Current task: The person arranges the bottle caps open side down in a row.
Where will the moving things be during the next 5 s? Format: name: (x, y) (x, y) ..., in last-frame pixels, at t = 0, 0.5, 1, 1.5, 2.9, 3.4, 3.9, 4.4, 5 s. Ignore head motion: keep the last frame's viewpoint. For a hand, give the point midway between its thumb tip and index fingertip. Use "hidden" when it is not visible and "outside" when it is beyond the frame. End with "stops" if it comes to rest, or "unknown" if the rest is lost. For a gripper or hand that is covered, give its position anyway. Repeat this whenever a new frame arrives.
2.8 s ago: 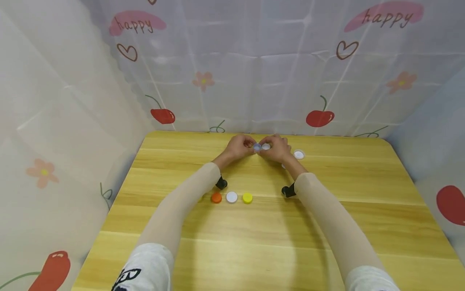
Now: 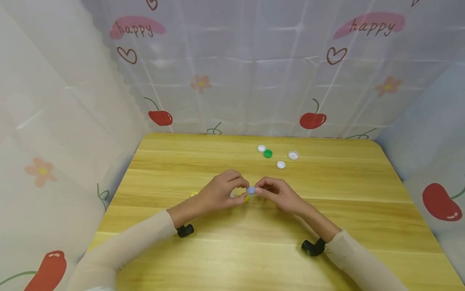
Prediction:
left hand: (249, 193) (252, 193) (252, 194) (256, 194) (255, 193) (256, 159) (258, 149) (261, 151) (261, 152)
right hand: (258, 191) (258, 191) (256, 193) (260, 195) (263, 192) (269, 158) (267, 150) (263, 151) (263, 152)

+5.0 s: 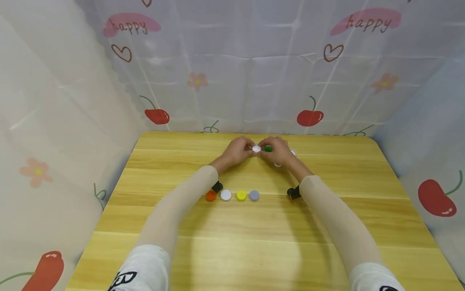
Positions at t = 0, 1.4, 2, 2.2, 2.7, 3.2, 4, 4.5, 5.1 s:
white bottle cap with red print: (256, 149) (259, 190) (255, 191) (253, 187) (253, 187) (257, 183) (268, 193) stops
left hand: (258, 150) (256, 191) (253, 192) (251, 190) (252, 189) (254, 187) (268, 195) stops
right hand: (260, 150) (264, 192) (260, 193) (259, 186) (260, 189) (261, 185) (271, 196) stops

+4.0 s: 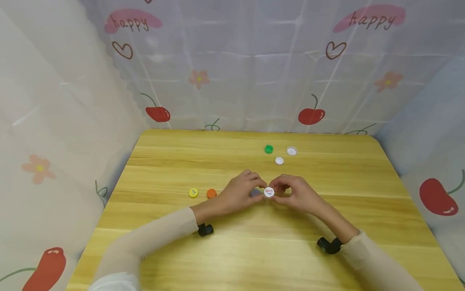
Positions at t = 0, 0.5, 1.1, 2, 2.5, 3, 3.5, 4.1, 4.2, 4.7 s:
green bottle cap: (269, 149) (269, 149) (269, 149) (269, 149) (269, 149) (268, 150) (267, 157) (262, 196) stops
left hand: (269, 193) (269, 195) (268, 196) (263, 152) (267, 150) (268, 150) (267, 159) (260, 198) (261, 202) (258, 199)
right hand: (272, 195) (272, 197) (271, 194) (278, 155) (272, 151) (271, 151) (270, 159) (266, 198) stops

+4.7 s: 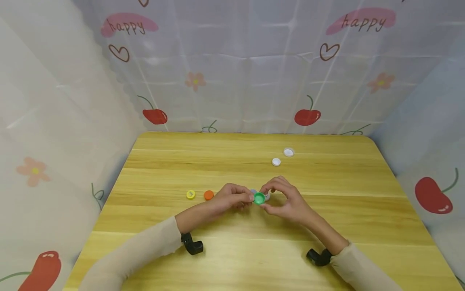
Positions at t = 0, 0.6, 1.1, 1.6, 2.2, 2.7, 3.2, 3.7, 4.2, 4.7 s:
green bottle cap: (259, 198) (256, 194) (260, 194) (261, 192) (274, 194) (280, 193) stops
left hand: (255, 200) (253, 194) (257, 197) (260, 196) (273, 197) (280, 195) (279, 194) (274, 170) (275, 159) (277, 162)
right hand: (263, 200) (263, 191) (263, 196) (265, 196) (277, 198) (283, 196) (282, 196) (286, 177) (280, 163) (280, 163)

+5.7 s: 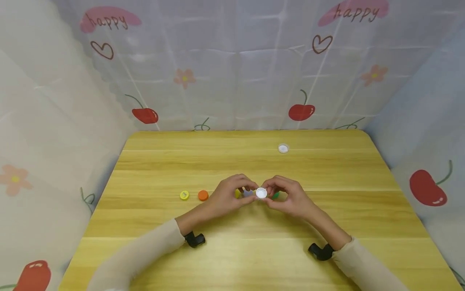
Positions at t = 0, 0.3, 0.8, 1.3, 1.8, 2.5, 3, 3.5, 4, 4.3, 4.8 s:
white bottle cap with green print: (261, 193) (258, 192) (258, 195) (254, 188) (256, 192) (259, 192) (283, 193) (287, 192) stops
left hand: (260, 194) (255, 193) (254, 196) (251, 190) (254, 194) (257, 195) (282, 194) (287, 194) (287, 194) (286, 185) (277, 152)
right hand: (265, 195) (262, 196) (261, 198) (260, 189) (260, 192) (262, 195) (286, 196) (289, 194) (289, 194) (290, 190) (293, 163)

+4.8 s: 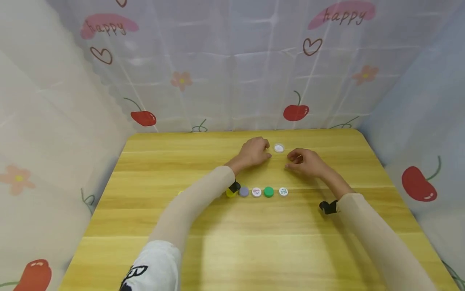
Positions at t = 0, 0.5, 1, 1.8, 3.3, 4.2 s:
wide white cap with translucent rim: (279, 148) (279, 148) (279, 149) (268, 182) (259, 191) (262, 189)
left hand: (272, 152) (275, 152) (278, 152) (265, 183) (255, 192) (259, 191)
right hand: (288, 162) (285, 151) (283, 150) (272, 184) (267, 190) (265, 192)

